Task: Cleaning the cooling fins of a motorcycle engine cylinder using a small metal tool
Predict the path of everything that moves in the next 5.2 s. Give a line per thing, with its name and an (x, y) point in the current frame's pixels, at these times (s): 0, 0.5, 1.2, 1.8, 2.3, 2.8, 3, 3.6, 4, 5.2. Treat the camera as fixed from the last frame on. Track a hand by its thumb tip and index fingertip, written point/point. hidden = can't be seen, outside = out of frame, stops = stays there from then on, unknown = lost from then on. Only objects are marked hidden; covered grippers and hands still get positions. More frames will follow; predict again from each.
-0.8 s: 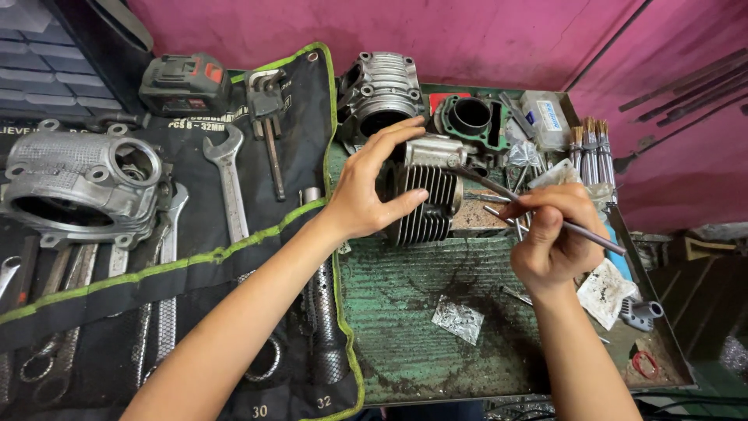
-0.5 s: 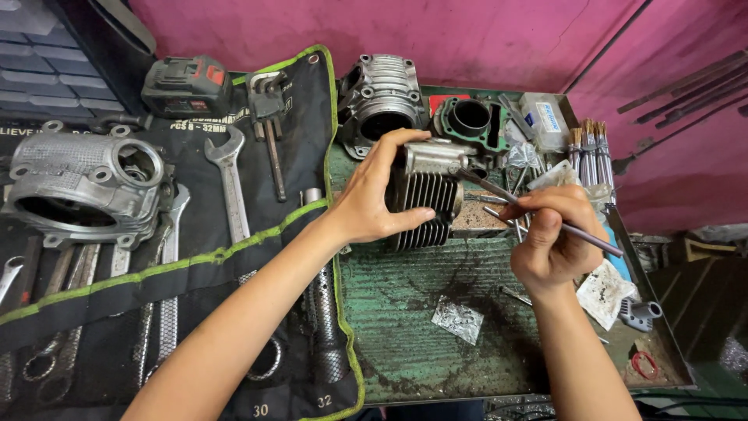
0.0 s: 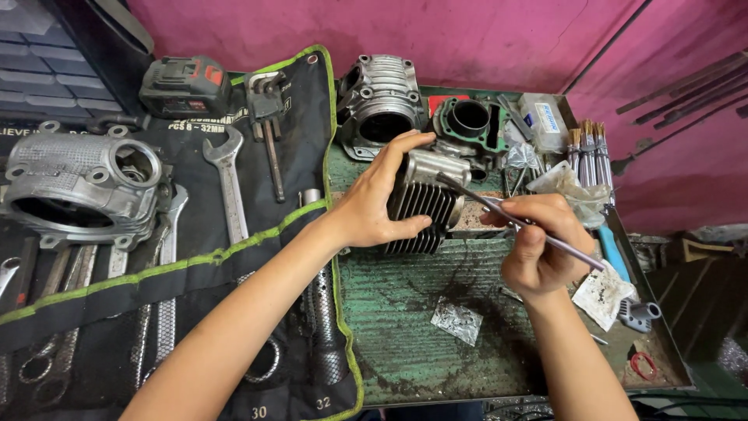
thin brush with purple-grey handle: (521, 222) (515, 224) (557, 224) (549, 216) (503, 213) (531, 221) (501, 222) (512, 230) (516, 226) (548, 214)
left hand: (430, 226)/(430, 140) (428, 227)/(431, 141) (429, 233)/(433, 157) (430, 233)/(429, 154) (433, 233)/(431, 155) (430, 233)/(429, 156) (432, 235)/(429, 156) (431, 228)/(430, 154) (430, 229)/(429, 153) (429, 226)/(427, 147)
right hand: (535, 229)/(505, 211) (522, 223)/(499, 219) (576, 221)/(543, 217) (556, 202)/(527, 203) (507, 205)/(483, 208) (535, 210)/(508, 212) (496, 217)/(475, 219) (524, 230)/(499, 221) (522, 228)/(496, 215) (561, 204)/(530, 203)

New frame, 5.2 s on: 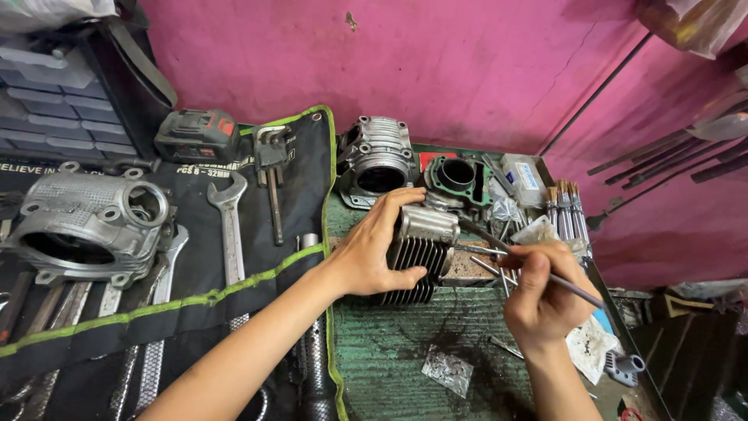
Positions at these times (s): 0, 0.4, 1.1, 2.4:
finned metal engine cylinder: (420, 254) (416, 245) (417, 247) (415, 239)
thin brush with purple-grey handle: (531, 262) (516, 265) (482, 282) (478, 280)
left hand: (423, 271)/(421, 198) (423, 256)/(424, 196) (403, 219)/(427, 194) (403, 210)/(421, 180)
right hand: (541, 253)/(514, 252) (516, 253)/(492, 256) (478, 285)/(460, 270) (475, 283)/(460, 271)

